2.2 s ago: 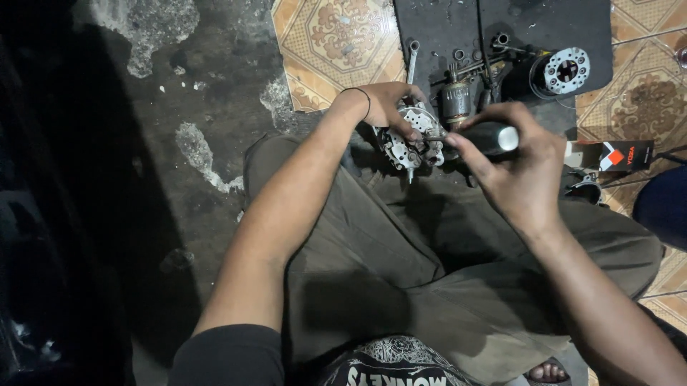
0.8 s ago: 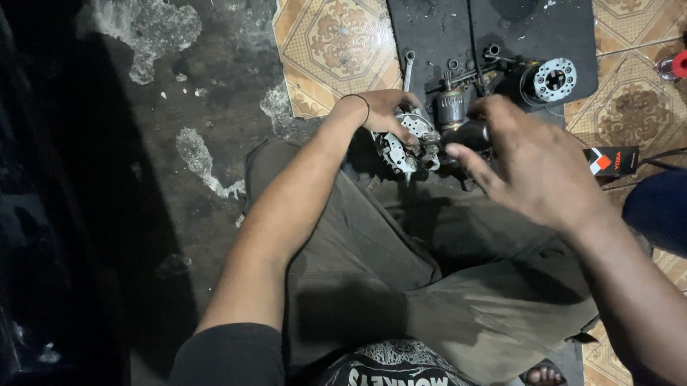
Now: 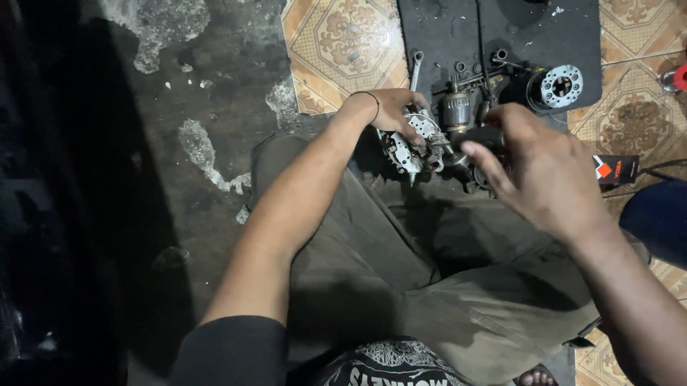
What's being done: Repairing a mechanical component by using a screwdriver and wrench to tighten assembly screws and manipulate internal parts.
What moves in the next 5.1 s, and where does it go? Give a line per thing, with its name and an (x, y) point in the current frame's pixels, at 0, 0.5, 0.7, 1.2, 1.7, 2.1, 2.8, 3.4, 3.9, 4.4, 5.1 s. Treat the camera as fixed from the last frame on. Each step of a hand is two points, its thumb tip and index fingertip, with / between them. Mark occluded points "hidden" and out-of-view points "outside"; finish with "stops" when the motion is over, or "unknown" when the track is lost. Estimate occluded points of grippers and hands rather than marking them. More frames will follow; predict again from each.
black-handled screwdriver with silver cap: (474, 138) (465, 137) (467, 139) (468, 138) (466, 137) (458, 138) (473, 145) (465, 145) (471, 141) (465, 143) (465, 133)
right hand: (470, 143)/(497, 117) (476, 140)/(480, 103) (491, 163)/(482, 84) (490, 156)/(491, 92) (482, 143)/(485, 94) (470, 147)/(468, 99) (490, 165)/(487, 104) (478, 144)/(502, 123) (475, 150)/(485, 106) (478, 164)/(462, 110) (474, 125)/(491, 104)

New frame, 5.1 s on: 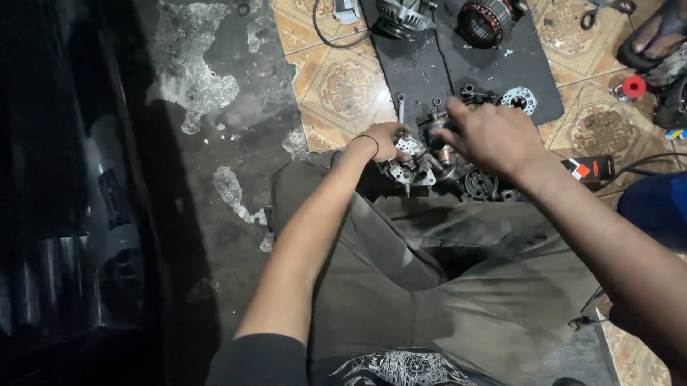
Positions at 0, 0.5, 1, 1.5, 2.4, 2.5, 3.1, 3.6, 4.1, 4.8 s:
black-handled screwdriver with silver cap: (440, 140) (446, 132) (439, 134) (446, 132) (449, 131) (450, 131) (534, 75) (425, 96) (426, 95) (435, 151)
left hand: (407, 159)/(407, 134) (406, 157)/(398, 135) (405, 158)/(397, 135) (407, 156)/(402, 135) (413, 155)/(417, 134) (414, 154)/(416, 134) (408, 164)/(413, 137) (419, 164)/(416, 131) (411, 162)/(415, 131) (404, 156)/(387, 129)
right hand: (444, 131)/(457, 115) (445, 134)/(447, 106) (451, 139)/(448, 87) (457, 141)/(450, 109) (455, 141)/(450, 108) (462, 141)/(454, 113) (551, 37)/(578, 8) (429, 105)/(438, 96) (424, 104)/(439, 95) (426, 161)/(433, 150)

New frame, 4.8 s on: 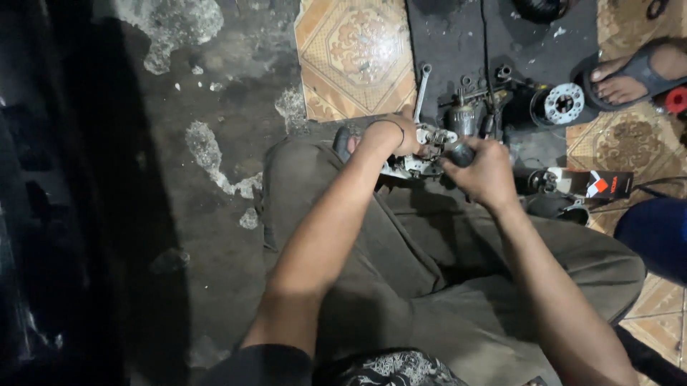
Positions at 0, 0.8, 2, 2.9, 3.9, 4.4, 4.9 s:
black-handled screwdriver with silver cap: (459, 155) (454, 163) (466, 163) (527, 139) (523, 143) (520, 143) (517, 143)
right hand: (447, 166)/(456, 153) (436, 162)/(438, 152) (446, 159)/(451, 147) (548, 104)/(542, 118) (536, 111)/(533, 122) (531, 111)/(529, 125) (525, 114)/(525, 123)

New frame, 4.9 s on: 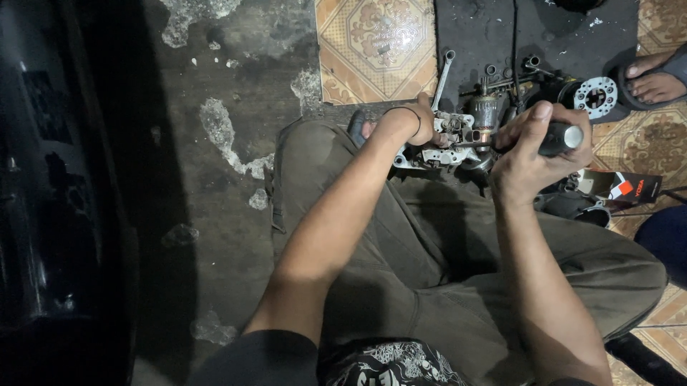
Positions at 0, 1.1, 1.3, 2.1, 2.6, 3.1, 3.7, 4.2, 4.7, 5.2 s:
black-handled screwdriver with silver cap: (535, 138) (510, 140) (496, 145) (488, 156) (485, 155) (492, 154) (485, 151) (492, 152) (485, 154) (483, 148)
right hand: (545, 108)/(544, 118) (550, 140)/(589, 100) (513, 139)/(527, 123) (500, 180)/(491, 113) (489, 158)/(501, 129) (487, 158)/(515, 104) (490, 145)/(516, 131) (490, 158)/(508, 95) (479, 160)/(473, 107) (480, 151)/(499, 102)

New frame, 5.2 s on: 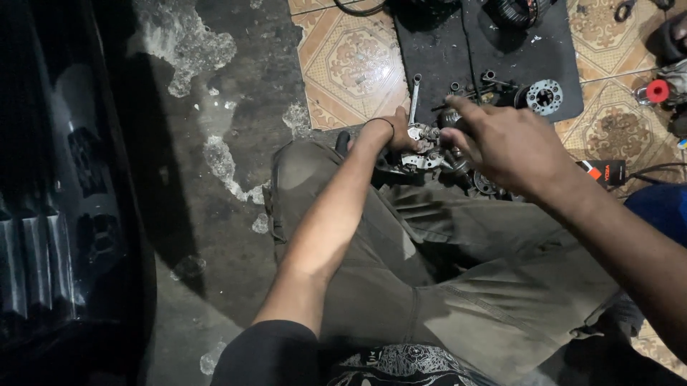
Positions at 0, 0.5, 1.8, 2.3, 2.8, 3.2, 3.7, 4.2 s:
black-handled screwdriver with silver cap: (451, 132) (453, 130) (453, 128) (453, 129) (454, 133) (463, 135) (573, 125) (441, 136)
left hand: (415, 150)/(400, 112) (415, 148)/(398, 117) (415, 145)/(399, 117) (423, 139)/(427, 121) (422, 137)/(426, 118) (420, 138)/(425, 118) (417, 143)/(426, 121) (434, 146)/(424, 114)
right hand: (447, 133)/(457, 93) (460, 135)/(463, 70) (454, 134)/(455, 108) (456, 143)/(453, 131) (448, 141)/(450, 128) (458, 150)/(460, 125) (589, 99)/(611, 82) (430, 145)/(435, 139)

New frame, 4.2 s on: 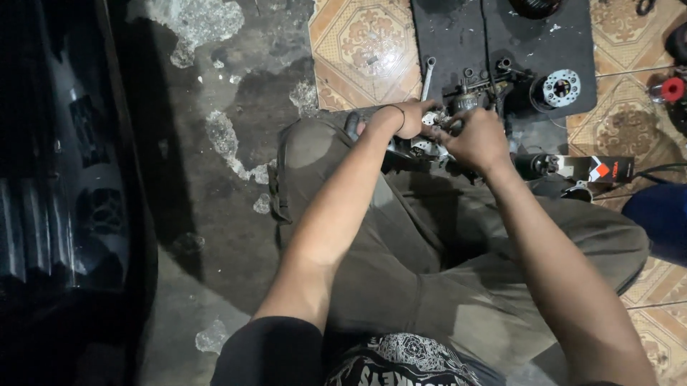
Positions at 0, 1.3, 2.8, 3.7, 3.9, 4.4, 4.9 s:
black-handled screwdriver with silver cap: (455, 127) (457, 125) (552, 34) (515, 140) (494, 144) (488, 142) (467, 143)
left hand: (446, 137)/(436, 103) (442, 134)/(440, 102) (424, 143)/(437, 116) (430, 146)/(451, 126) (434, 144)/(453, 127) (427, 142)/(451, 126) (426, 143)/(449, 121)
right hand: (443, 135)/(448, 130) (447, 128)/(451, 127) (536, 29)/(565, 22) (540, 116)/(552, 112) (500, 118)/(494, 141) (505, 113)/(491, 134) (483, 127)/(452, 143)

